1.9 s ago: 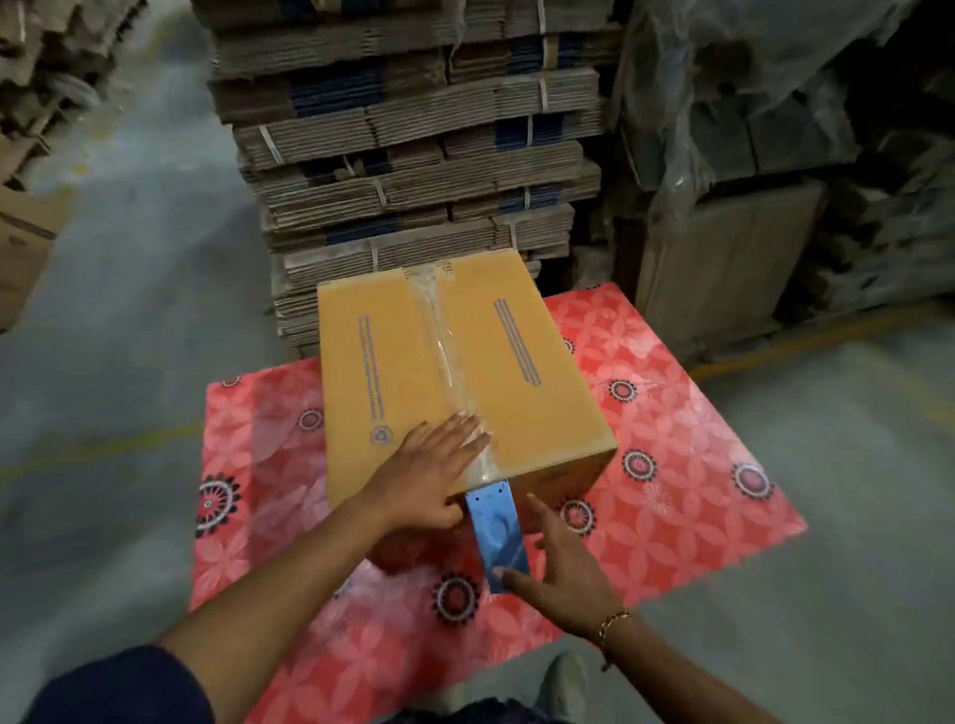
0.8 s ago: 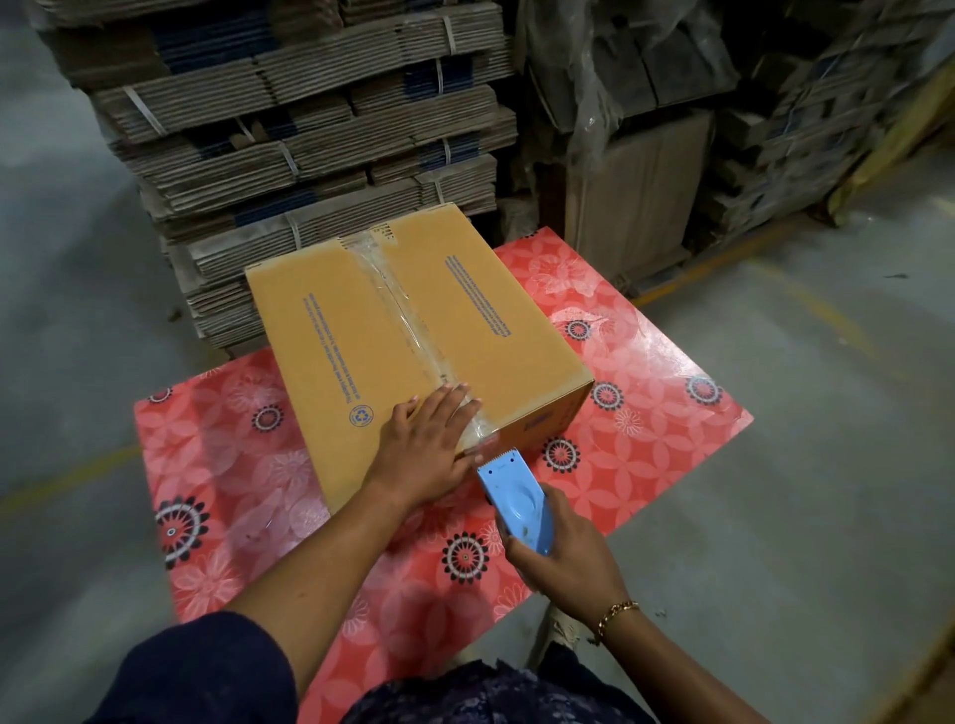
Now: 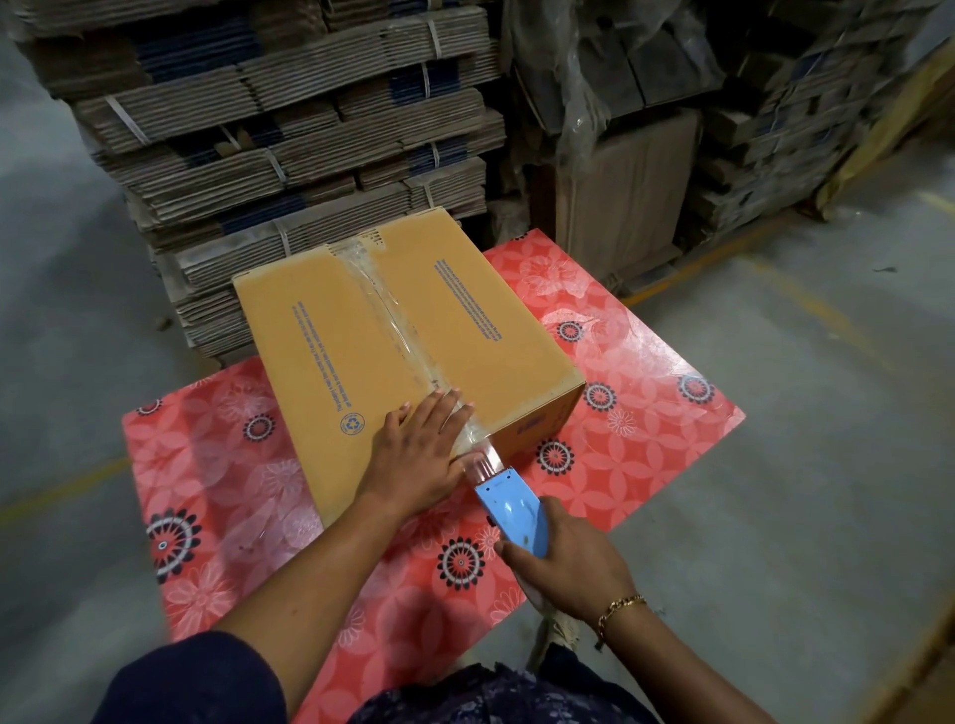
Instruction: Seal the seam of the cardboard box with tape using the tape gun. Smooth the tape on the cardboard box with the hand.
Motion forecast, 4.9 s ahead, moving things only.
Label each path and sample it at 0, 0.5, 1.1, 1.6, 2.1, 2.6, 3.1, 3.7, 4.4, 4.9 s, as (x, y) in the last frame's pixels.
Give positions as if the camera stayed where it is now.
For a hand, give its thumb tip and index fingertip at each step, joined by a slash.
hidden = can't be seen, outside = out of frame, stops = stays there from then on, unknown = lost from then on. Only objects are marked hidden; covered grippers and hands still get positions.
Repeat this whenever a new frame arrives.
blue tape gun with clear tape roll: (516, 515) (566, 553) (486, 551) (496, 551) stops
left hand: (472, 451)/(463, 404) (464, 456)/(458, 409) (459, 458)/(459, 407) (462, 457)/(462, 407) (458, 463)/(479, 457) (455, 468)/(461, 466) (473, 478)/(454, 460) (456, 481)/(450, 419) (464, 463)/(442, 399) (486, 465)/(431, 395)
right hand: (498, 539)/(538, 519) (536, 555)/(559, 533) (500, 581)/(479, 533) (491, 460)/(499, 470) (489, 460)/(495, 470) (487, 452)/(491, 460) (499, 459)/(507, 464) (475, 447)/(466, 388) (489, 445)/(466, 389) (473, 449)/(462, 378)

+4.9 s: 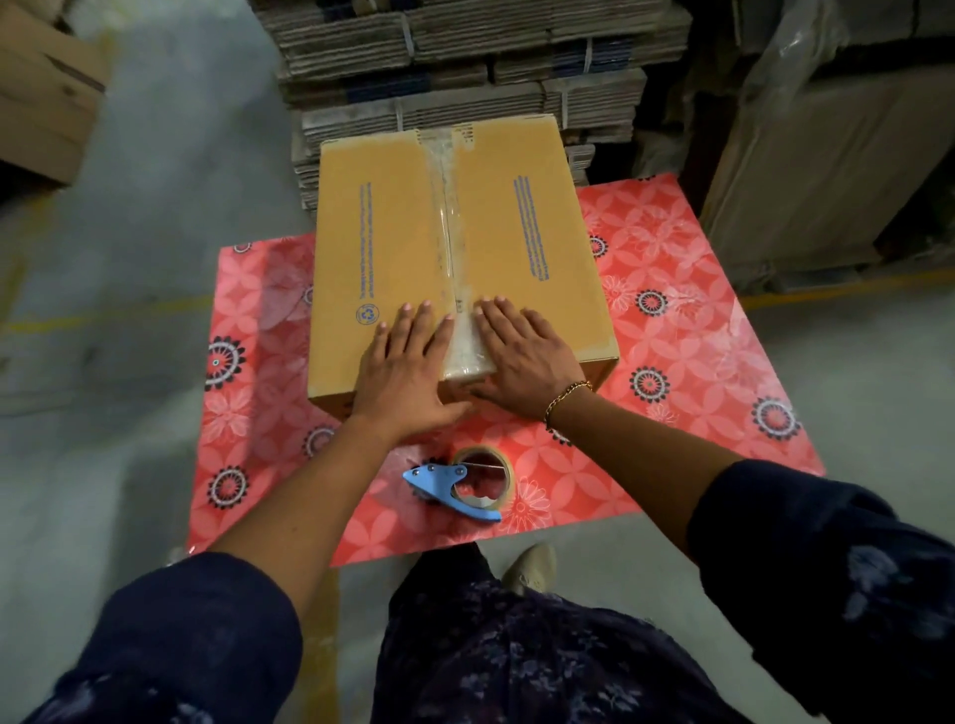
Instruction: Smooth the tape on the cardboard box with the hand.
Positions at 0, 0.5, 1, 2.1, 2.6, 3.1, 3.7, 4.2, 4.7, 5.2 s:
brown cardboard box: (455, 269) (455, 269) (455, 269) (455, 269) (455, 269) (454, 279) (439, 275) (324, 284) (307, 290) (307, 290)
left hand: (473, 404)/(445, 315) (462, 386)/(439, 327) (469, 375)/(442, 322) (478, 394)/(441, 321) (441, 406)/(439, 325) (390, 354)/(342, 321) (339, 345)/(321, 348) (217, 361)/(211, 366) (358, 397)/(361, 383) (425, 434)/(431, 432)
right hand: (463, 382)/(484, 310) (480, 383)/(477, 315) (469, 374)/(481, 319) (472, 385)/(481, 318) (484, 389)/(478, 315) (544, 331)/(588, 284) (529, 310)/(558, 313) (418, 321)/(449, 312) (484, 386)/(492, 405) (480, 497)/(504, 495)

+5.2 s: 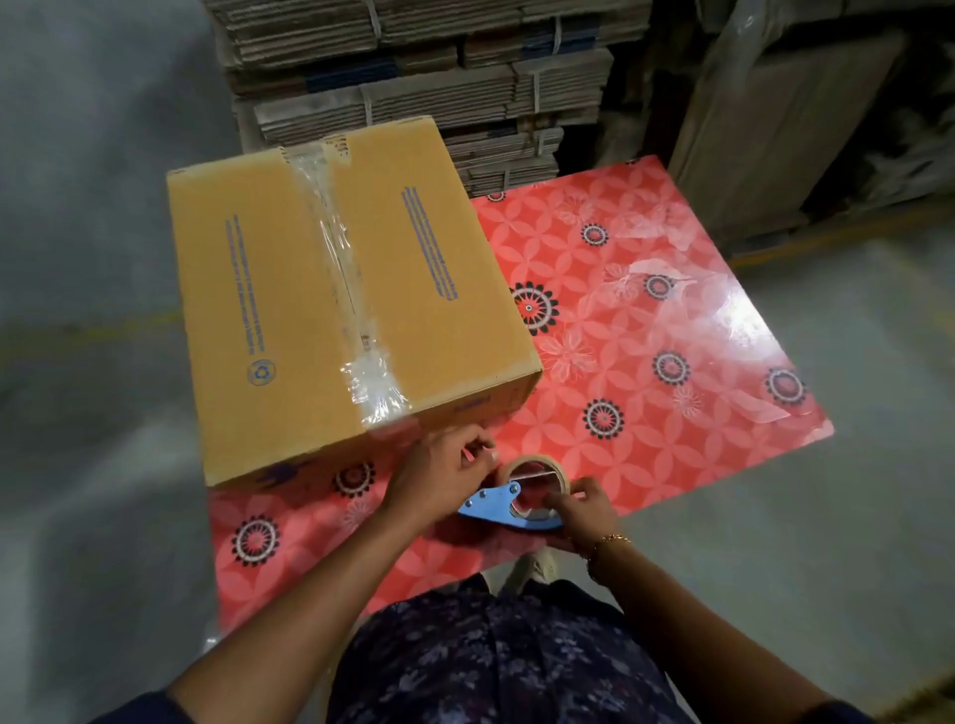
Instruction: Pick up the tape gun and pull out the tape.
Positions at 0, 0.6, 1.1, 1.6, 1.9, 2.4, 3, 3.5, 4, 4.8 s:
blue tape gun with clear tape roll: (519, 497) (498, 337) (479, 176) (477, 181) (474, 189) (479, 290) (472, 317) (482, 317) stops
left hand: (492, 451)/(494, 447) (481, 330)/(555, 339) (461, 188)/(564, 179) (477, 190)/(536, 199) (472, 195)/(523, 197) (471, 295)/(475, 295) (439, 329)/(411, 293) (503, 410)/(499, 400) (503, 412)/(503, 410) (505, 410)/(501, 408)
right hand: (542, 503)/(562, 497) (524, 274)/(499, 234) (581, 316)/(545, 337) (565, 307)/(568, 334) (574, 338)/(582, 361) (543, 388)/(560, 409) (524, 408)/(535, 427) (529, 409)/(542, 431) (561, 405)/(561, 383) (539, 392)/(542, 390)

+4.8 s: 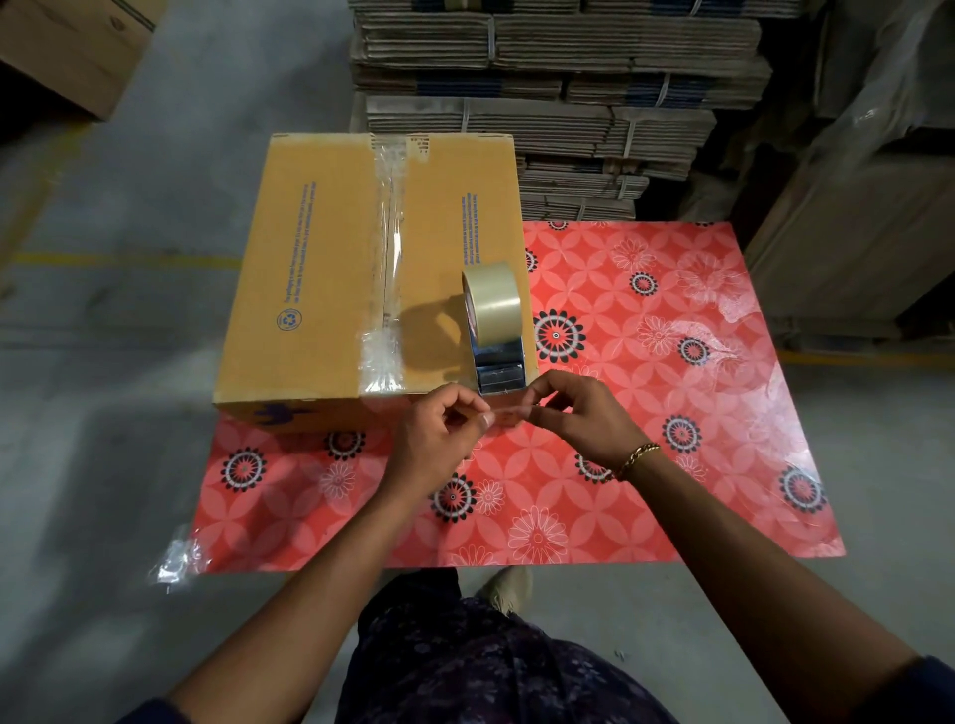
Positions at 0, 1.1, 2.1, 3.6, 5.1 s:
blue tape gun with clear tape roll: (494, 324) (494, 324) (494, 324) (494, 324) (694, 341)
left hand: (487, 415)/(484, 412) (499, 381)/(515, 405) (508, 391)/(517, 404) (481, 429)/(479, 451) (601, 335)/(564, 333)
right hand: (525, 408)/(529, 407) (542, 405)/(539, 401) (517, 400)/(523, 414) (544, 404)/(546, 422) (686, 364)/(690, 352)

